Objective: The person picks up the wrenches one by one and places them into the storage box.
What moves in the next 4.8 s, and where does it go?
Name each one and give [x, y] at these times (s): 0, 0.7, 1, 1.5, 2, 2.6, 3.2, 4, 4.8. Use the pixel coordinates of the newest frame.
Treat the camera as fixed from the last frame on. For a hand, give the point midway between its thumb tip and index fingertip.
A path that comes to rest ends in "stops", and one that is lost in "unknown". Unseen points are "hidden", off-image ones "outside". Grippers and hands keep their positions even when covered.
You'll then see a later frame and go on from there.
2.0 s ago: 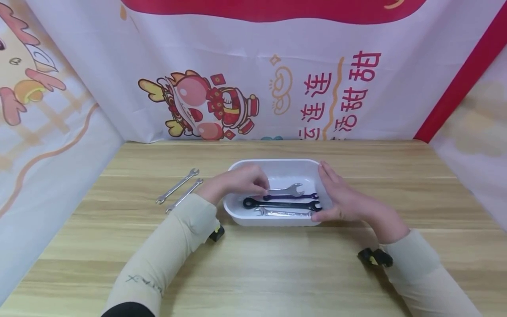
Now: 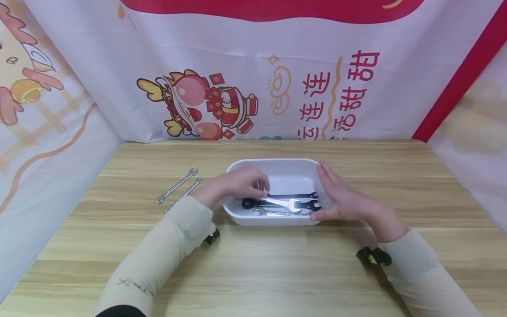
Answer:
left hand: [264, 195] [241, 179] [222, 172] [198, 176] [188, 181] [182, 189] [182, 194] [183, 201] [181, 206]

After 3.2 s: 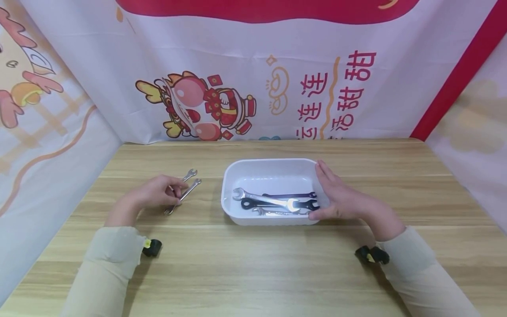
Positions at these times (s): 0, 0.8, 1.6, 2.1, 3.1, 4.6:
small thin silver wrench: [183, 196] [188, 200] [189, 204] [187, 203] [180, 193] [205, 175]
left hand: [182, 195] [182, 201] [180, 206] [181, 205] [173, 195] [198, 177]

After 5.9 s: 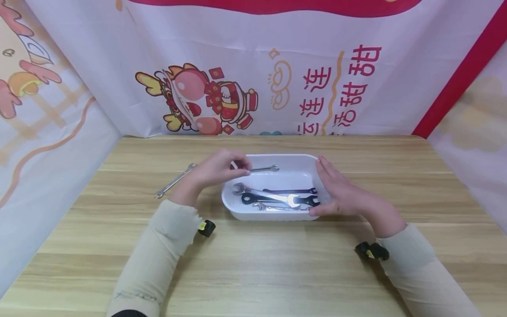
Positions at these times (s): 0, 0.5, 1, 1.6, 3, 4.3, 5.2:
small thin silver wrench: [254, 170] [268, 173] [271, 179] [272, 186] stops
left hand: [247, 173] [262, 176] [265, 181] [266, 187] [265, 188] [250, 177] [213, 166]

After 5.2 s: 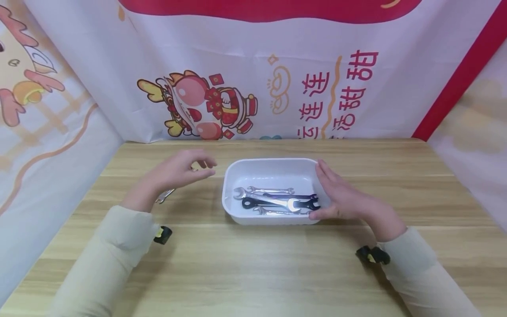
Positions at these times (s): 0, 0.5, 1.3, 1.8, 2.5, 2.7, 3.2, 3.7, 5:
left hand: [213, 170] [187, 180] [176, 184] [176, 186] [175, 192] [174, 196] [172, 197] [173, 198] [173, 184]

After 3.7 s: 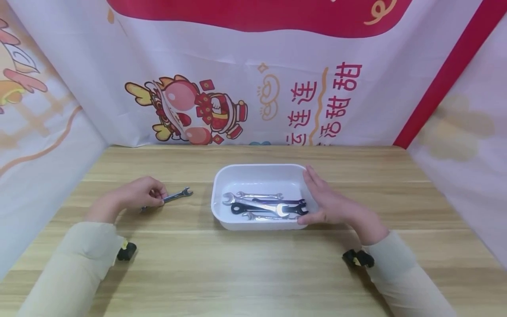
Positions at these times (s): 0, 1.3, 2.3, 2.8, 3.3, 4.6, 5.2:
medium silver wrench: [167, 199] [166, 187] [189, 179] [210, 175] [230, 170] [254, 183] [253, 189]
left hand: [161, 203] [161, 189] [183, 182] [204, 178] [224, 173] [248, 185] [247, 190]

